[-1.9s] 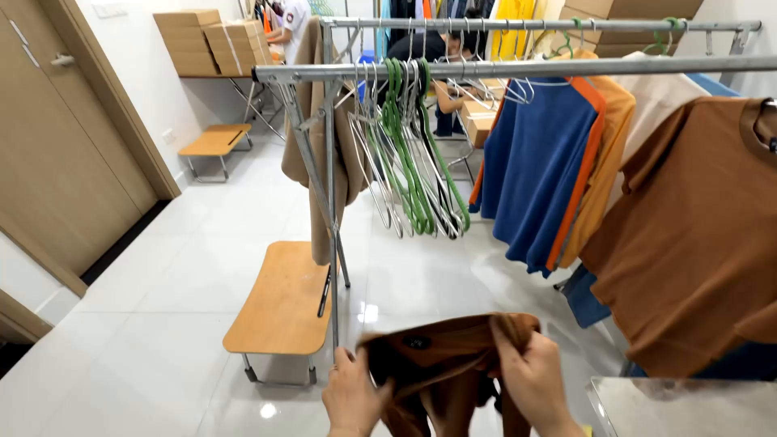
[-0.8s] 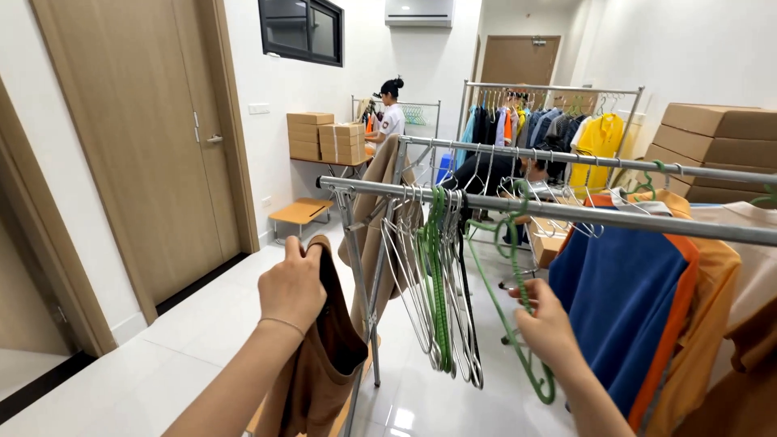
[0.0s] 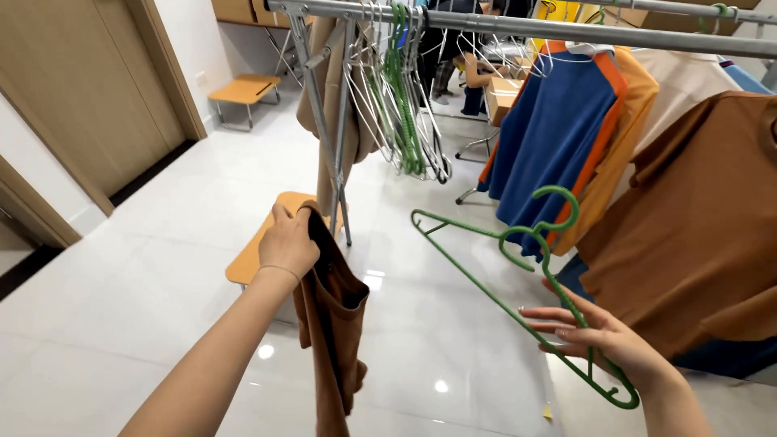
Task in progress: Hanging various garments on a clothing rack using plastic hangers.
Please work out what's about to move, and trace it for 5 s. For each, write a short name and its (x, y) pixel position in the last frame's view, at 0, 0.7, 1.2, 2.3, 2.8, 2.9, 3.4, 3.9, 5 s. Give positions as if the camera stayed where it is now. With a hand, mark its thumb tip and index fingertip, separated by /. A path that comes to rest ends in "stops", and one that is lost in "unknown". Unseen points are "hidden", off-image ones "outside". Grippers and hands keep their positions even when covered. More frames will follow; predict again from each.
rust brown T-shirt: (333, 322) (354, 391) (385, 393) (395, 328) (551, 298) (589, 276) (692, 226) (708, 233) (726, 229)
green plastic hanger: (524, 289) (459, 384) (474, 369) (443, 249) (645, 208) (686, 175) outside outside outside
left hand: (298, 239)/(307, 221) (313, 323)/(312, 301) (412, 355)/(418, 311) (320, 261)/(331, 247) (442, 276)/(426, 240) (457, 279)/(443, 241) (512, 222)/(512, 209) (526, 197)/(530, 192) (720, 423)/(737, 433)
right hand: (559, 330)/(542, 281) (523, 420)/(483, 381) (522, 408)/(480, 362) (490, 266)/(487, 261) (679, 249)/(674, 252) (714, 221)/(709, 230) outside outside outside

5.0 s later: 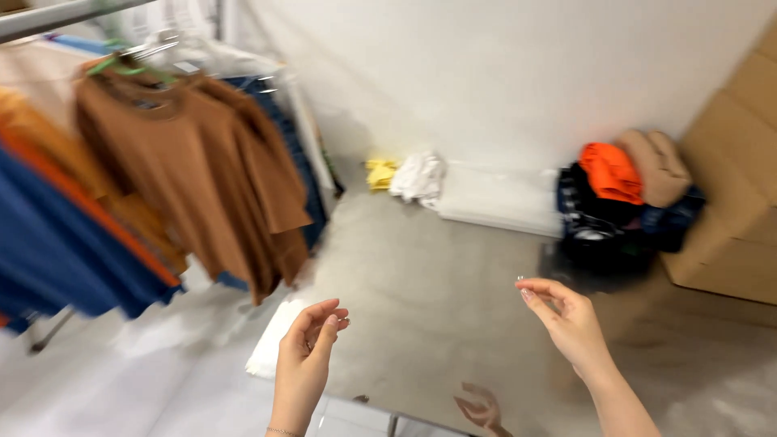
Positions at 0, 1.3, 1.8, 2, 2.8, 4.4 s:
tan T-shirt: (657, 165) (672, 137) (343, 356) outside outside hidden
left hand: (332, 318)/(341, 306) (423, 261)/(426, 254) (361, 386)/(315, 341) outside outside unknown
right hand: (525, 295)/(516, 288) (693, 164)/(705, 145) (393, 298)/(378, 281) (278, 384)/(255, 370) outside unknown

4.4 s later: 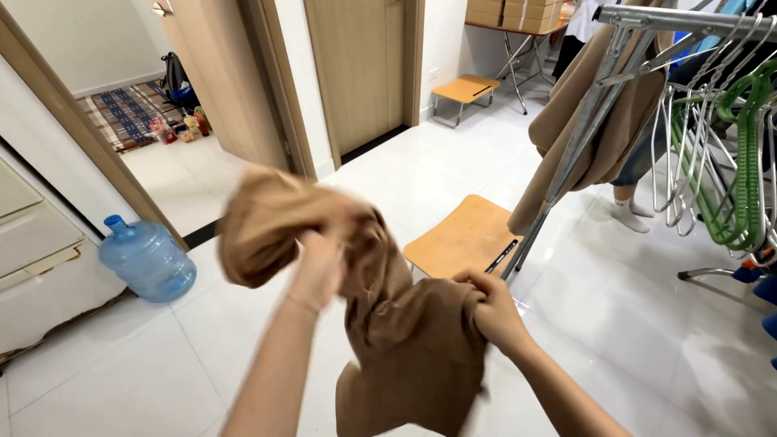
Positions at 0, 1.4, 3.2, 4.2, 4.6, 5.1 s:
tan T-shirt: (382, 297) (454, 213) (563, 215) (458, 296) (458, 260) (471, 360)
black plastic hanger: hidden hidden outside (638, 287) (569, 331) (604, 335)
left hand: (343, 201)/(354, 204) (460, 78)/(459, 77) (550, 135)/(565, 128) (448, 215)/(466, 196) (520, 275)/(542, 257) (508, 270)/(485, 247)
right hand: (474, 302)/(449, 286) (467, 94)/(456, 98) outside/(768, 176) unknown

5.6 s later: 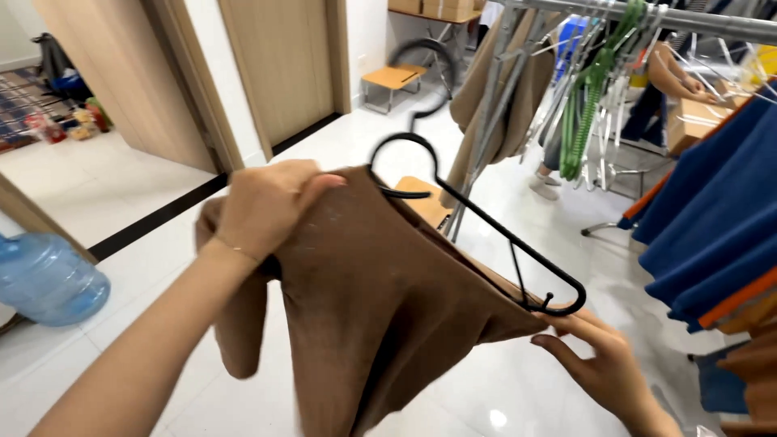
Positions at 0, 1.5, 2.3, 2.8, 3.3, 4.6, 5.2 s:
tan T-shirt: (364, 297) (592, 378) outside outside outside outside outside
black plastic hanger: (425, 194) (683, 284) outside outside outside stops
left hand: (338, 183)/(308, 196) (585, 255)/(570, 253) (632, 229)/(626, 213) (648, 265)/(636, 244) (667, 301)/(657, 281) outside outside
right hand: (535, 343)/(537, 321) outside outside outside outside unknown

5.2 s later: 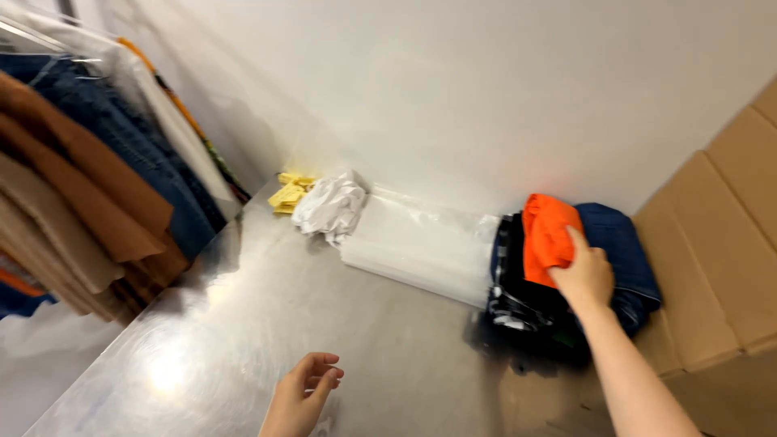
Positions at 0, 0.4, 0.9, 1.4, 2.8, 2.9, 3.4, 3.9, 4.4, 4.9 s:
orange polo shirt with navy collar: (549, 238) (507, 212) outside outside hidden hidden hidden hidden hidden hidden
left hand: (330, 372)/(338, 365) (313, 381)/(312, 372) outside outside unknown
right hand: (551, 266)/(568, 225) (529, 225)/(546, 199) outside outside unknown

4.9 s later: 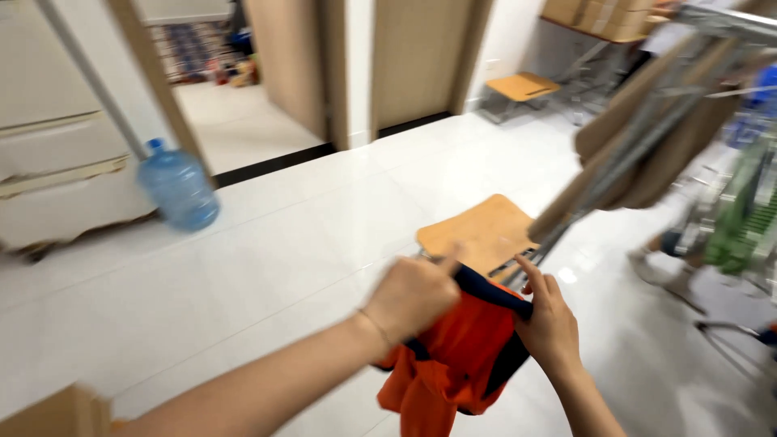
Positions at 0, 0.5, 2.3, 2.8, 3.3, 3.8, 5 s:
orange polo shirt with navy collar: (452, 346) (501, 285) (424, 269) (389, 309) (322, 309) (368, 307) outside
silver wire hanger: hidden hidden hidden (516, 279) (374, 236) (364, 220) outside
left hand: (437, 282)/(439, 275) (504, 196)/(511, 206) (479, 333)/(497, 309) (411, 249)/(390, 256) (259, 237)/(276, 231) (275, 234)/(293, 230) (621, 374)/(616, 344)
right hand: (529, 320)/(517, 260) outside unknown

